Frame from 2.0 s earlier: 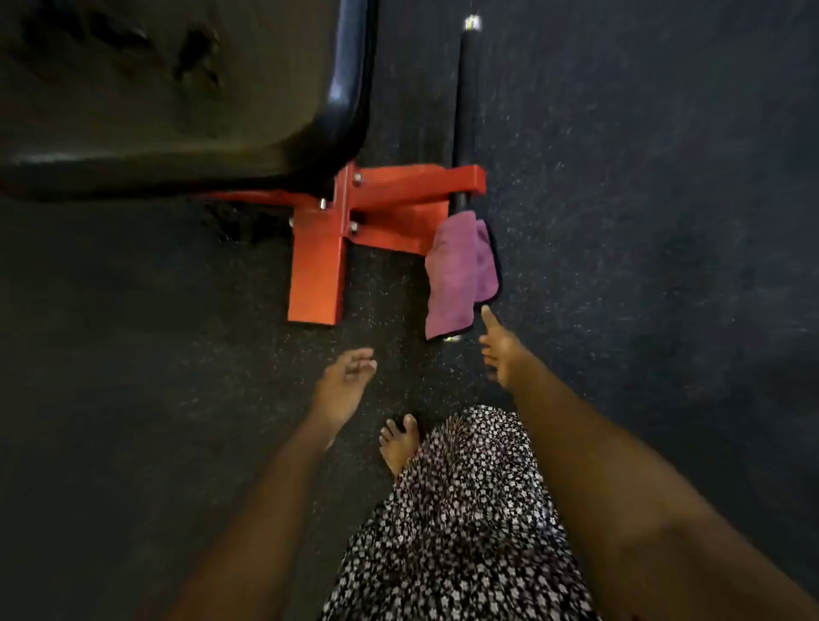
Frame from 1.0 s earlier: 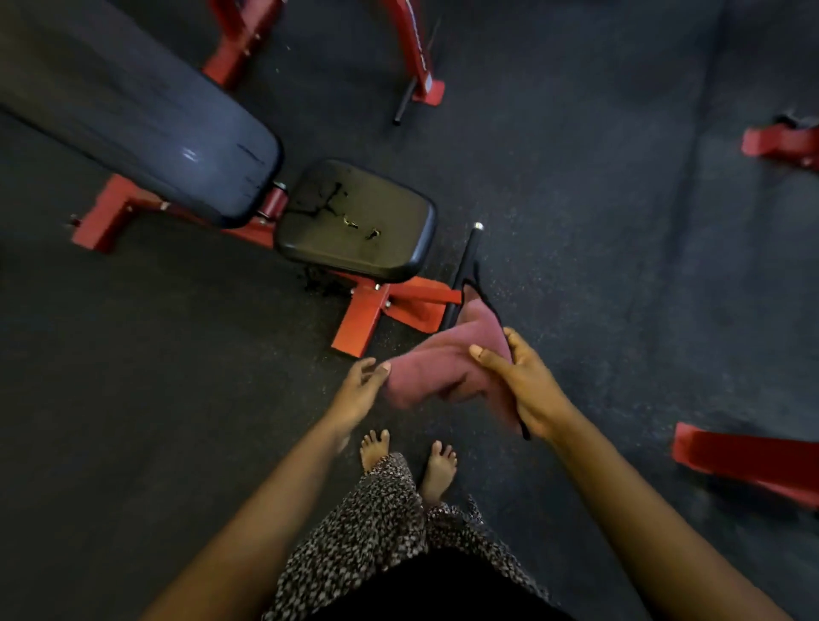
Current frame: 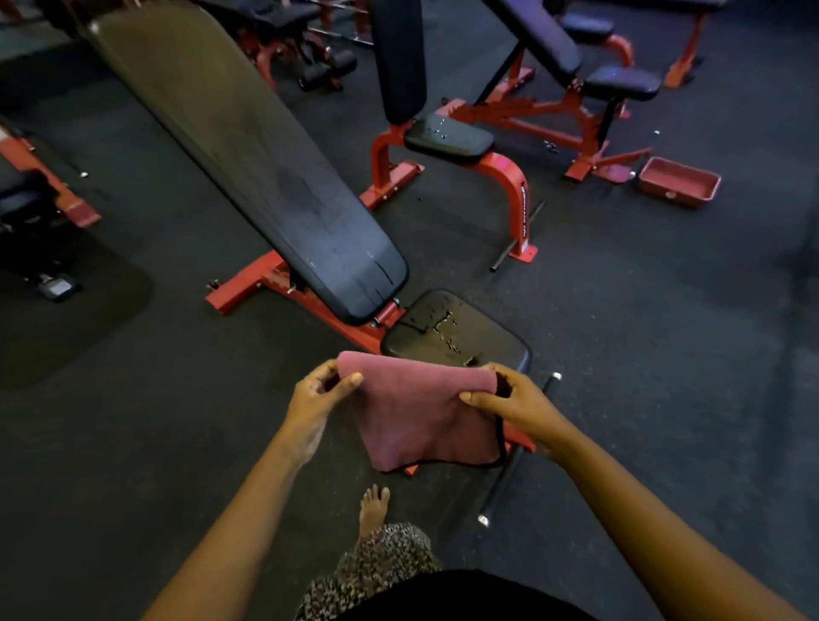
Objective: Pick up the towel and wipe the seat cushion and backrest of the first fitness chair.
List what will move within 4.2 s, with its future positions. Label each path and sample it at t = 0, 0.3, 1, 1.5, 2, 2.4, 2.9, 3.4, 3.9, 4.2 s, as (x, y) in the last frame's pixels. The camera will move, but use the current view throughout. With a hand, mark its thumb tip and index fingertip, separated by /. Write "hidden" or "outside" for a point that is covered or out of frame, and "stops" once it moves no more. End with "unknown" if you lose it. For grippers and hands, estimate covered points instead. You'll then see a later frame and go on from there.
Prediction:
pink towel with black trim: (422, 412) (399, 346) (429, 317) (418, 325) (419, 324) (431, 314) (472, 317) (444, 343) (494, 371) (497, 336)
left hand: (371, 378)/(362, 360) (373, 310)/(358, 288) (398, 314)/(410, 316) (372, 335)/(393, 336) (366, 329)/(387, 330) (397, 310)/(394, 322) (407, 311)/(397, 323) (417, 314)/(415, 305) (423, 328)/(423, 316) (438, 334)/(440, 322)
right hand: (461, 398)/(462, 380) (431, 316)/(452, 299) (427, 307)/(440, 283) (415, 354)/(393, 335) (390, 344)/(385, 330) (402, 321)/(401, 313) (448, 317)/(455, 301) (411, 335)/(418, 325) (484, 366)/(493, 353) (482, 329)/(488, 314)

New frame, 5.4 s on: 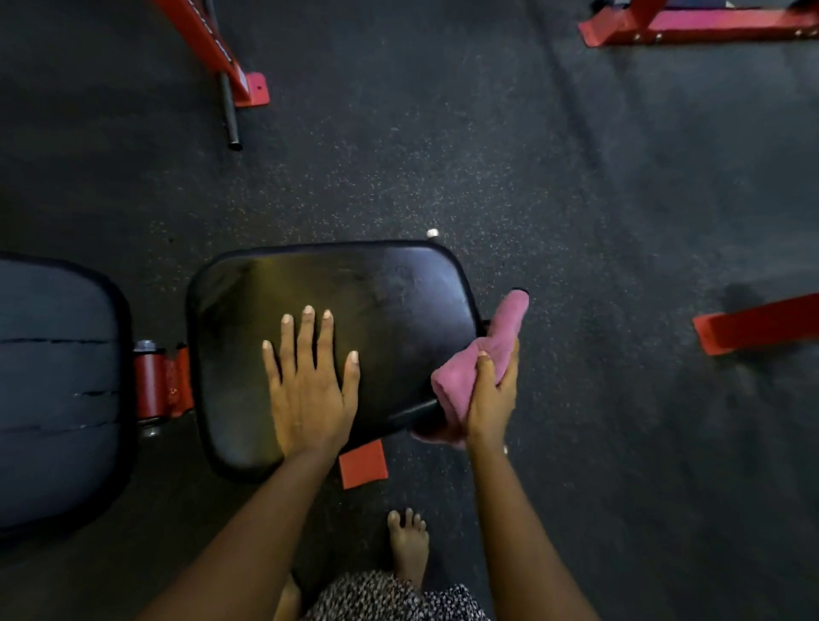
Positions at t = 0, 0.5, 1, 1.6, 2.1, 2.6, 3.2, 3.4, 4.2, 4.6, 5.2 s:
pink towel with black trim: (477, 366) (393, 433) (273, 528) (232, 418) (219, 296) (344, 257) (316, 311) (101, 431) hidden hidden hidden
left hand: (350, 355)/(320, 320) (232, 408)/(205, 374) (156, 452)/(208, 432) (122, 509)/(192, 447) (170, 381)/(195, 400) (223, 358)/(197, 400) (163, 453)/(158, 456) outside unknown

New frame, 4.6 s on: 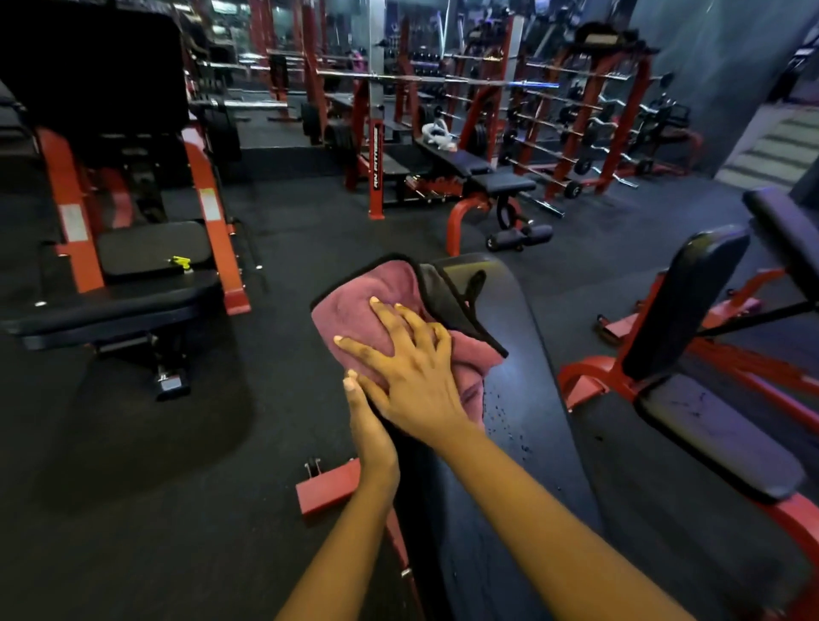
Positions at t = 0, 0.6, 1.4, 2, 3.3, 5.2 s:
pink towel with black trim: (407, 333) (522, 335) (547, 455) (494, 573) outside outside
left hand: (351, 374)/(353, 353) (365, 369)/(348, 353) (383, 458)/(368, 435) (394, 454)/(392, 435) outside/(413, 588) outside
right hand: (359, 374)/(346, 336) (493, 308)/(508, 277) (516, 436)/(518, 398) (452, 562)/(462, 509) outside outside

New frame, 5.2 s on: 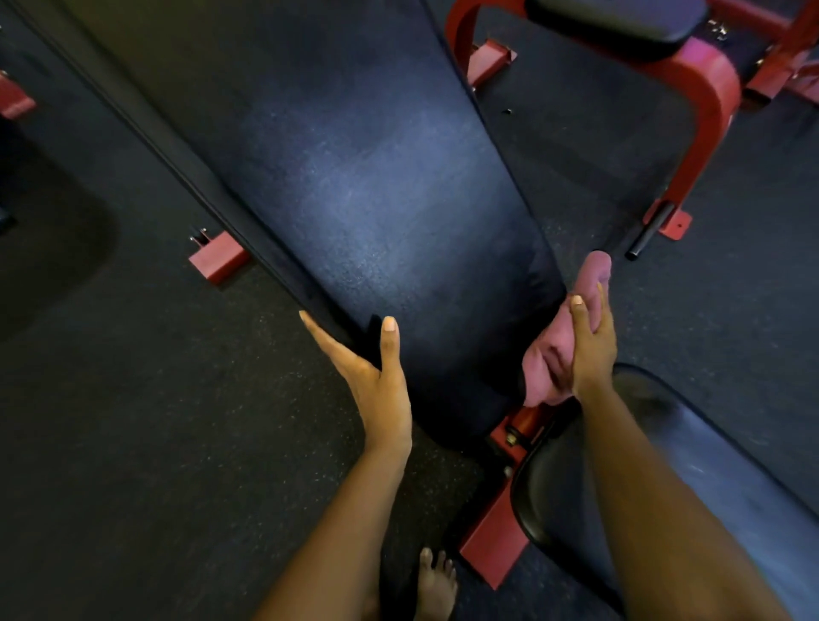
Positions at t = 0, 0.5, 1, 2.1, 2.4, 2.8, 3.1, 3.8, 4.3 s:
pink towel with black trim: (563, 339) (519, 402) (460, 488) outside outside outside outside outside (512, 166)
left hand: (396, 320)/(304, 306) (392, 320)/(304, 305) (370, 335)/(301, 303) outside outside outside outside outside (464, 184)/(463, 150)

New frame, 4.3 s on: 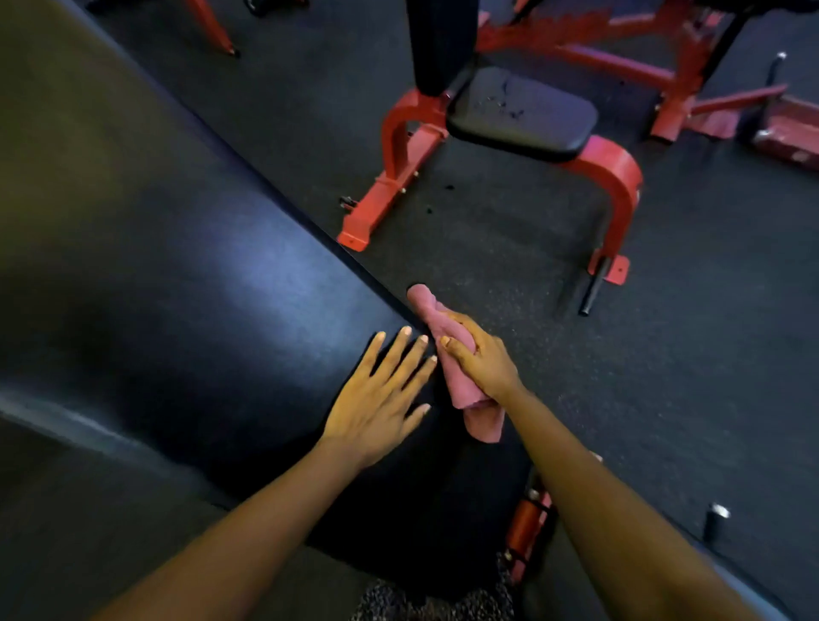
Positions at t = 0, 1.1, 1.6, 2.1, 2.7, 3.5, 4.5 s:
pink towel with black trim: (457, 361) (507, 538) (428, 566) (308, 607) (347, 519) outside outside
left hand: (420, 405)/(414, 358) (435, 492)/(462, 444) (362, 537)/(375, 473) (250, 606)/(288, 545) (128, 528)/(216, 468) outside/(28, 424) outside
right hand: (449, 342)/(440, 315) (516, 524)/(541, 509) unknown

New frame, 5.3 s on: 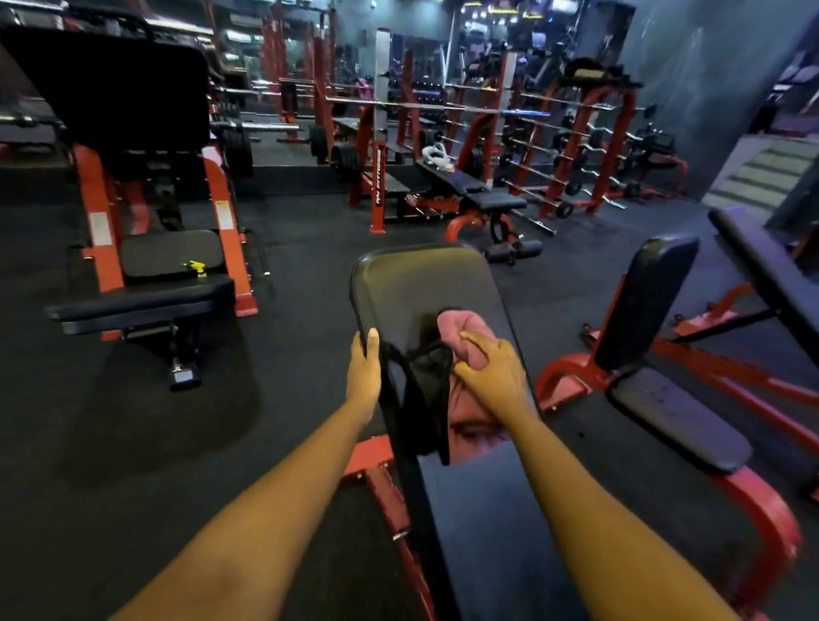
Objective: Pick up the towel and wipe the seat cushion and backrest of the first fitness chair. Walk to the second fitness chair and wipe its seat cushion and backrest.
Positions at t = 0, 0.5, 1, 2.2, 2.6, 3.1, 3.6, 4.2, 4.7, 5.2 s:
pink towel with black trim: (466, 384) outside hidden hidden hidden outside outside (789, 423) (707, 378) (649, 398)
left hand: (372, 333)/(365, 332) outside outside unknown
right hand: (456, 366)/(463, 334) outside unknown

